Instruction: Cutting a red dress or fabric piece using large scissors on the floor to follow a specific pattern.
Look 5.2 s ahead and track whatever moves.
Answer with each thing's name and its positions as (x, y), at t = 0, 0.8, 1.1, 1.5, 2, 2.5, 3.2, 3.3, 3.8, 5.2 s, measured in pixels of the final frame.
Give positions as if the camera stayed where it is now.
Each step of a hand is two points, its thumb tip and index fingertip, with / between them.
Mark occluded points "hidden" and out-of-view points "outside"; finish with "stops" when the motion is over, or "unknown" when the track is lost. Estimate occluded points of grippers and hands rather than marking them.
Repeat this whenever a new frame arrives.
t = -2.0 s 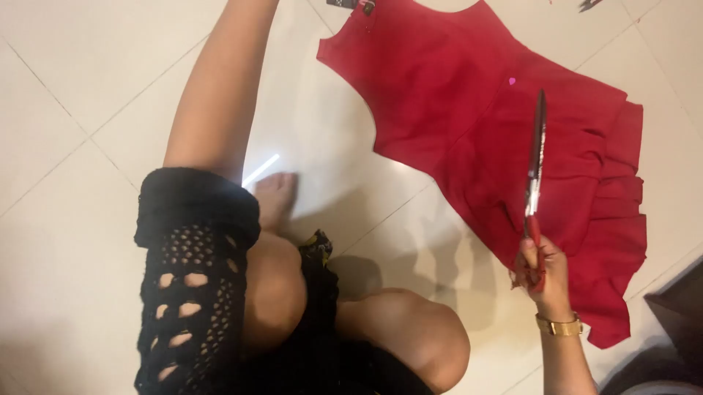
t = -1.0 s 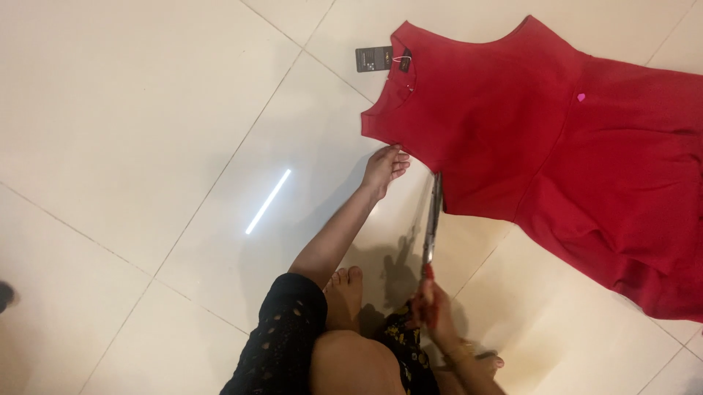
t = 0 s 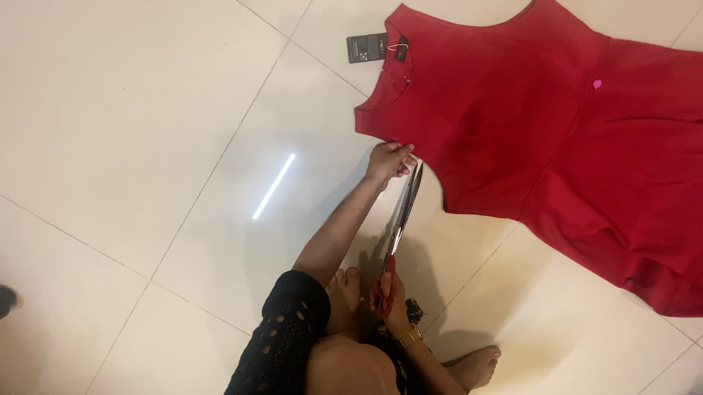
large red-handled scissors: (395, 238) (400, 211) (400, 198) (401, 196) (400, 196) (397, 197) (400, 190) (399, 191) (404, 193) (416, 175)
right hand: (386, 270)/(382, 285) (386, 246)/(375, 251) (386, 230)/(376, 235) (386, 224)/(377, 230) (385, 221)/(378, 235) (382, 223)/(372, 235) (380, 216)/(371, 227) (381, 216)/(373, 230) (389, 224)/(377, 221) (403, 201)/(392, 209)

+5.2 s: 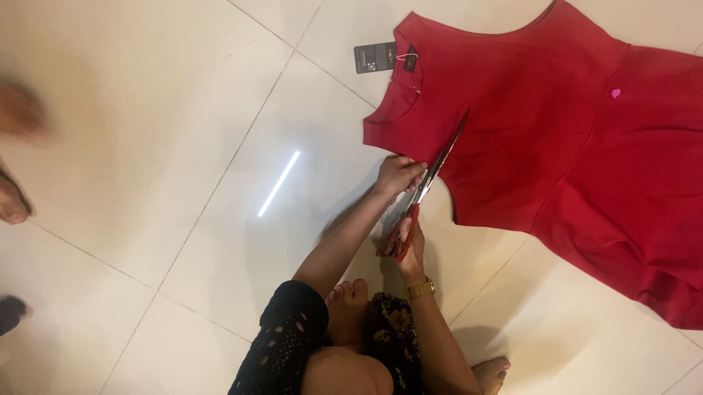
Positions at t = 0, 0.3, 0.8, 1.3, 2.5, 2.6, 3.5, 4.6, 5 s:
large red-handled scissors: (424, 187) (425, 185) (434, 176) (436, 178) (451, 157) (451, 157) (456, 147) (460, 137) (465, 129)
right hand: (410, 214)/(400, 221) (408, 212)/(397, 223) (420, 205)/(408, 219) (421, 205)/(411, 220) (439, 184)/(427, 205) (439, 184)/(427, 205) (444, 178)/(433, 200) (445, 166)/(439, 195) (453, 158)/(446, 184)

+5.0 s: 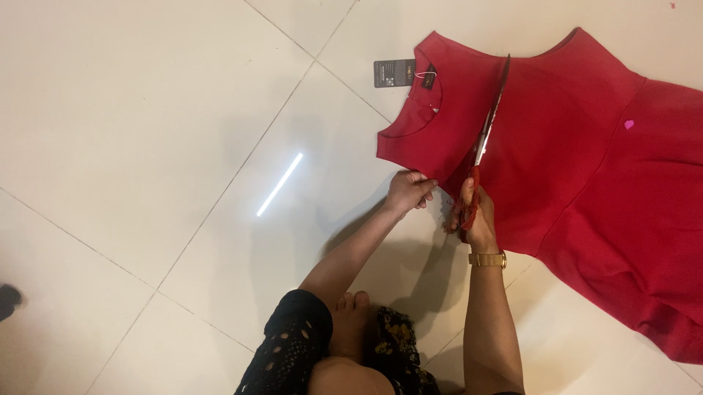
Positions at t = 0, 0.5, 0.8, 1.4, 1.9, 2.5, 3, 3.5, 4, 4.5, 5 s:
large red-handled scissors: (482, 148) (482, 149) (483, 148) (485, 164) (483, 158) (488, 135) (487, 136) (493, 122) (495, 116) (491, 114) (495, 107)
left hand: (434, 183)/(435, 186) (434, 182)/(434, 186) (434, 181)/(434, 185) (418, 157)/(414, 160) (423, 161)/(416, 164) (426, 174)/(420, 178) stops
right hand: (468, 176)/(459, 202) (471, 176)/(461, 202) (475, 176)/(461, 197) (484, 191)/(460, 216) (481, 186)/(459, 208) (486, 159)/(464, 187) (477, 163)/(463, 192) (486, 149)/(470, 178) (489, 143)/(470, 167) (481, 137)/(470, 170) (488, 127)/(470, 159)

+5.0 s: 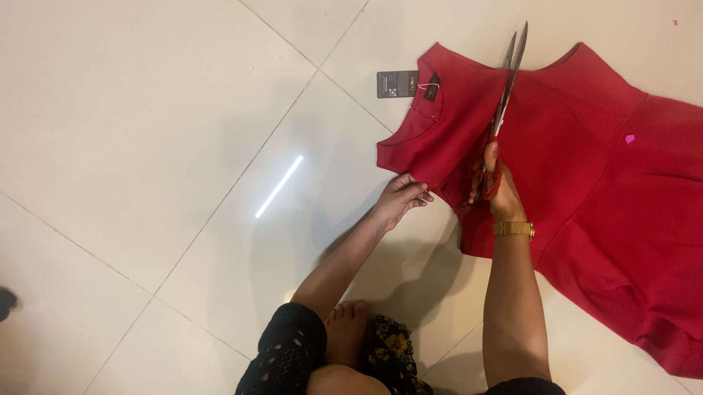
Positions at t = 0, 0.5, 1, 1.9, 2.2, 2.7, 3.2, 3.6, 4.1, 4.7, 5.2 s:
large red-handled scissors: (499, 122) (498, 122) (526, 186) (433, 290) stops
left hand: (425, 186)/(420, 188) (425, 186)/(420, 187) (389, 150)/(388, 155) (454, 187)/(440, 188) (445, 194)/(437, 199) (448, 179)/(435, 179) (502, 108)/(495, 94) (504, 97)/(500, 81) (501, 88)/(511, 69) (489, 84)/(504, 66) (491, 77)/(507, 63)
right hand: (491, 142)/(472, 173) (487, 141)/(473, 178) (534, 222)/(483, 247) (420, 331)/(440, 325) (426, 337)/(442, 332) (430, 333)/(445, 322) (444, 208)/(465, 196) (475, 206)/(480, 203) (494, 222)/(499, 219) (451, 204)/(450, 195) (444, 208)/(447, 194)

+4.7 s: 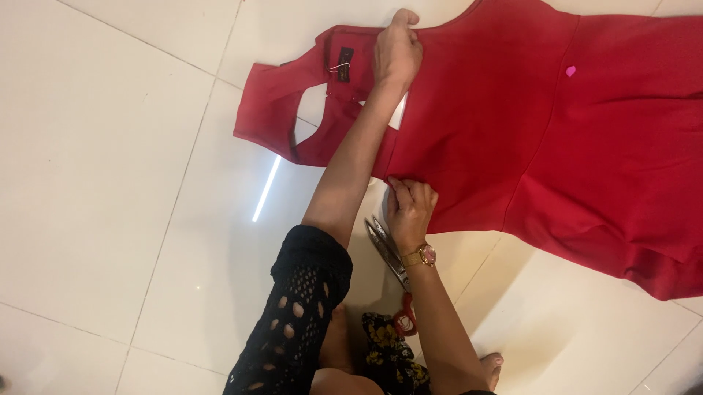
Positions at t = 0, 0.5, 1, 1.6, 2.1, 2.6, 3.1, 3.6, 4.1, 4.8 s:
small pink tailor's chalk: (570, 70) (570, 70) (570, 70) (570, 70) (570, 70) (570, 70) (570, 70) (558, 73) (545, 76) (407, 137)
left hand: (404, 47)/(416, 22) (405, 38)/(418, 18) (421, 172)/(422, 138) (387, 204)/(379, 167) (386, 215)/(381, 185) (381, 210)/(380, 182) (383, 212)/(381, 184) (396, 202)/(389, 174) (424, 193)/(415, 156) (419, 190)/(411, 159)
right hand: (395, 186)/(390, 178) (389, 192)/(388, 177) (388, 232)/(390, 220) (410, 285)/(410, 276) (405, 235)/(406, 225) (395, 190)/(396, 182) (416, 187)/(421, 174) (574, 74)/(588, 54) (535, 78)/(541, 75) (411, 139)/(405, 135)

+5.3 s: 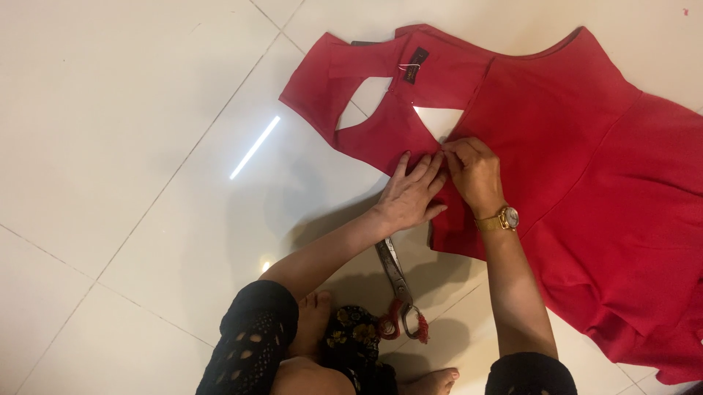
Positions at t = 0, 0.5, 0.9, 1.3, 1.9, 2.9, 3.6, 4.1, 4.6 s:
small pink tailor's chalk: (488, 139) (528, 125) (451, 149) hidden hidden (491, 114) (483, 118) (477, 121) hidden
left hand: (446, 206)/(444, 175) (428, 177)/(426, 150) (441, 182)/(444, 160) (440, 183)/(441, 163) (439, 184)/(437, 167) (448, 139)/(461, 116) (455, 142)/(467, 125) stops
right hand: (445, 149)/(444, 149) (526, 127)/(536, 117) (456, 152)/(456, 148) (449, 155)/(447, 152) (442, 146)/(442, 147) (492, 116)/(494, 112) (475, 117)/(473, 115) (480, 119)/(480, 120) (472, 113)/(472, 112)

